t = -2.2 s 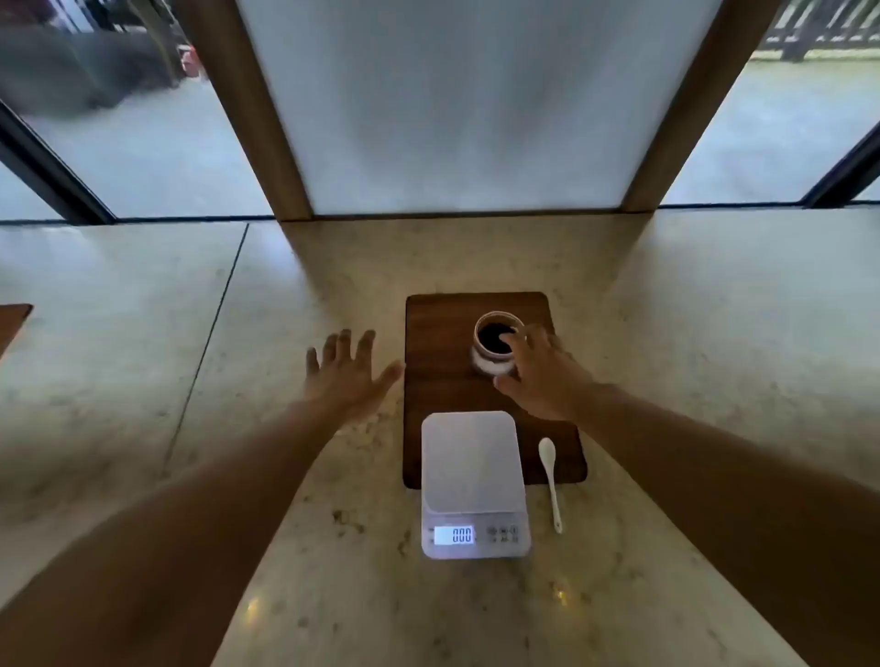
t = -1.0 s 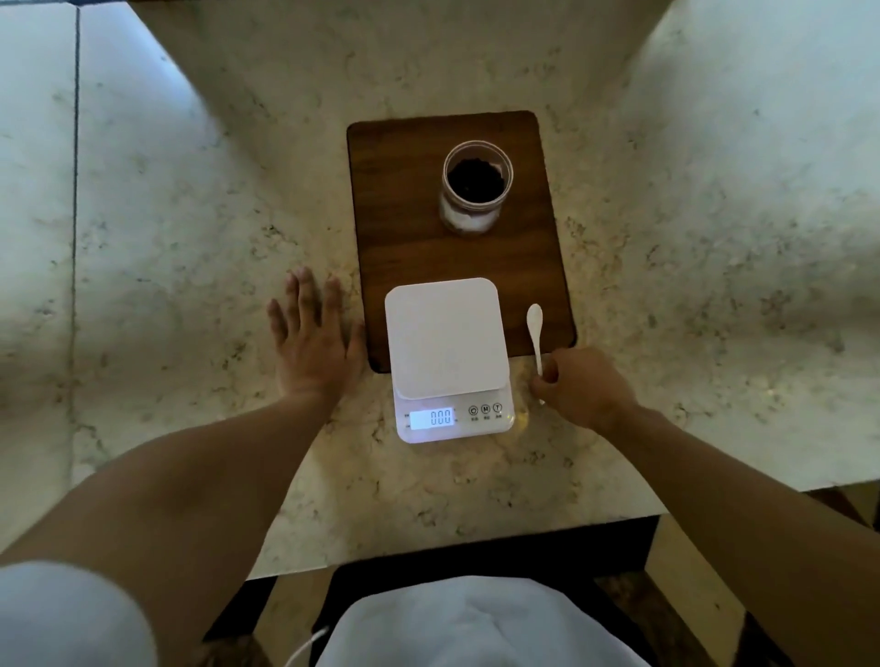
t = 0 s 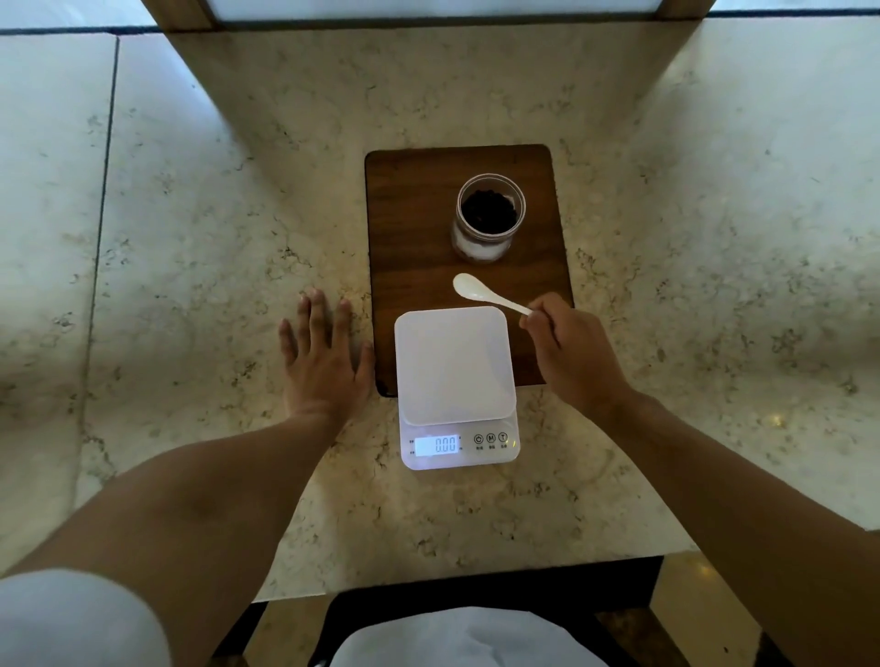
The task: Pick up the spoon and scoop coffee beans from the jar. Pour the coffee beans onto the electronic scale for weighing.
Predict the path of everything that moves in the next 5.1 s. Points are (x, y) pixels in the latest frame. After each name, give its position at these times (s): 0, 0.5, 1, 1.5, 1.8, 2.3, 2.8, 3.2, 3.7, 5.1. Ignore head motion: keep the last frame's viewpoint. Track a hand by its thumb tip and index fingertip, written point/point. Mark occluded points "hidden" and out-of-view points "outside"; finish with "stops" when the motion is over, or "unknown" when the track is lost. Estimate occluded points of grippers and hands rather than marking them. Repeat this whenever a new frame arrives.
white plastic spoon: (496, 298) (511, 228) (524, 197) (508, 200) (505, 202) (508, 217) (504, 217) (504, 212) (502, 210) (512, 257)
spoonful of coffee beans: hidden hidden hidden hidden hidden hidden hidden hidden (479, 201) (483, 241)
right hand: (534, 309)/(530, 327) (544, 244)/(543, 250) (540, 200)/(550, 201) (535, 204)/(554, 208) (539, 203)/(542, 213) (536, 215)/(537, 222) (525, 218)/(528, 228) (532, 217)/(523, 233) (534, 221)/(526, 238) (549, 267)/(539, 292)

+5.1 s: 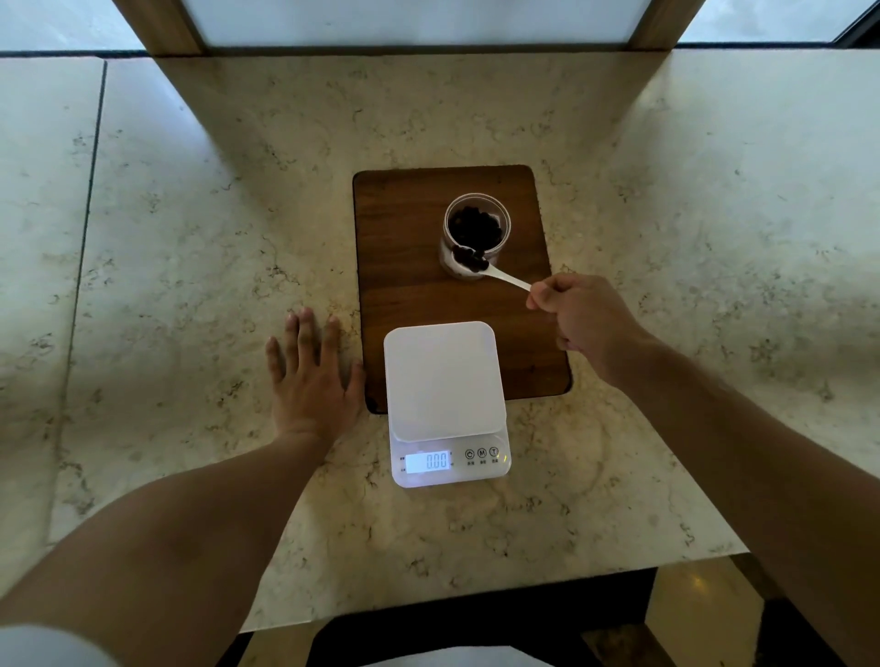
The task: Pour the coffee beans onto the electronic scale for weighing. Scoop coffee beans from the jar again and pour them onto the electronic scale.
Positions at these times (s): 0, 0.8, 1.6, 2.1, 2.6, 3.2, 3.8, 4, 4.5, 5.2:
white plastic spoon: (499, 274) (481, 384) (478, 391) (481, 389) (484, 387) (487, 326) (498, 226) (498, 219) (497, 221) (494, 231)
spoonful of coffee beans: (470, 259) (451, 371) (448, 383) (444, 386) stops
right hand: (535, 283)/(526, 308) (519, 391)/(510, 412) (518, 399)/(508, 410) (517, 398)/(510, 405) (525, 396)/(518, 399) (526, 341)/(522, 346) (529, 237)/(530, 246) (522, 229)/(523, 237) (519, 223)/(526, 230) (517, 233)/(520, 243)

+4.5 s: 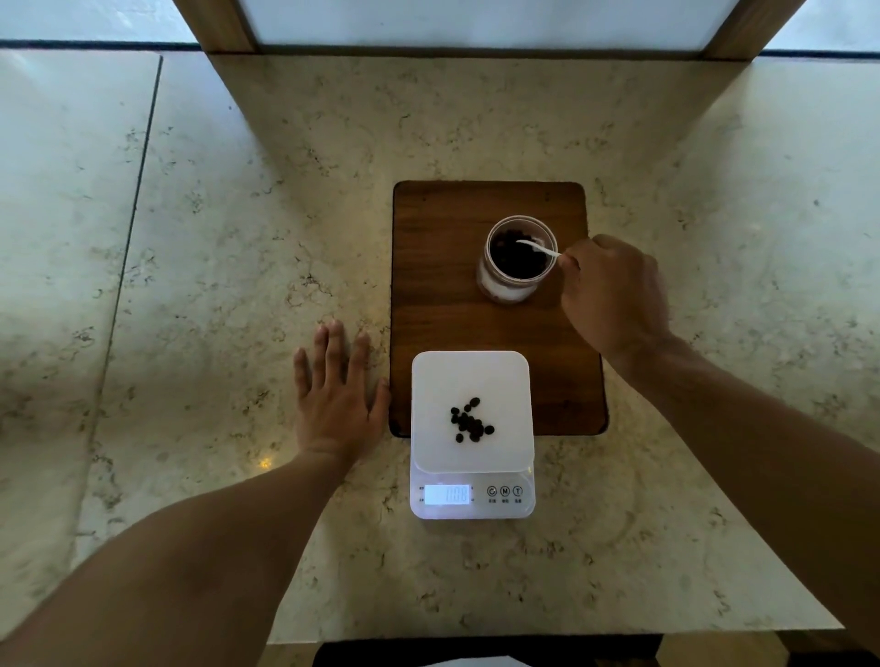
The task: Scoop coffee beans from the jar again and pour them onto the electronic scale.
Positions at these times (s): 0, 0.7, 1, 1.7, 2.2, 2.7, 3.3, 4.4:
white plastic spoon: (543, 249) (539, 258) (538, 260) (539, 261) (542, 261) (548, 262) (545, 296) (519, 415)
spoonful of coffee beans: hidden hidden hidden hidden (513, 245) (521, 247) (514, 279) (488, 401)
right hand: (567, 254)/(574, 260) (563, 263)/(565, 272) (551, 261)/(559, 271) (562, 263)/(556, 278) (568, 271)/(561, 283) (579, 274)/(570, 289) (584, 306)/(571, 325) (553, 421)/(544, 433)

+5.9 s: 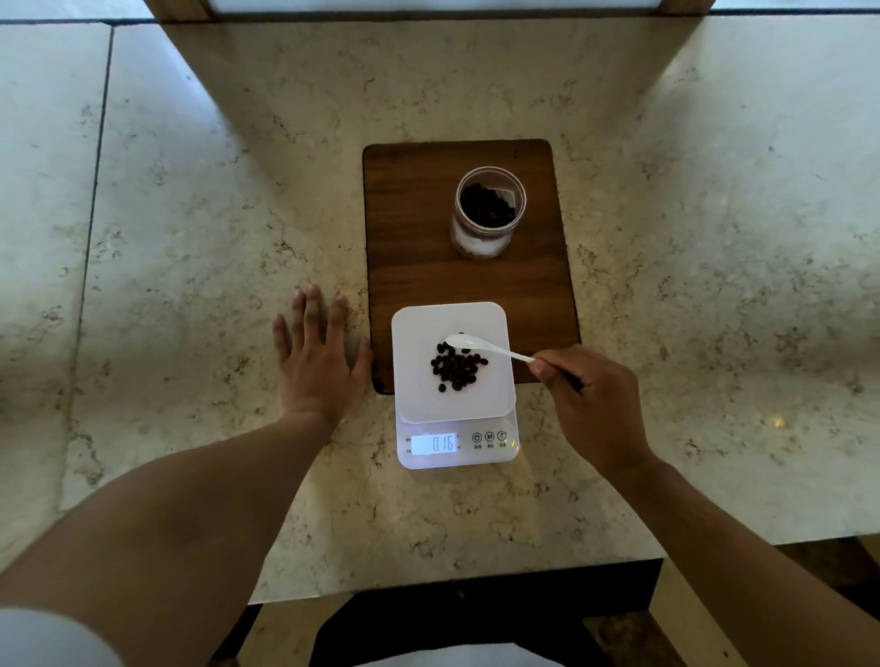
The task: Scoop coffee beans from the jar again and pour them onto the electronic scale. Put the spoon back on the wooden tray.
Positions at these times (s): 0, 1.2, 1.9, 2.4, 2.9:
white plastic spoon: (496, 349) (544, 363) (545, 377) stops
right hand: (539, 362)/(534, 361) (544, 401)/(539, 393) (545, 405)/(542, 409) (545, 409)/(547, 410) (564, 396)/(553, 412)

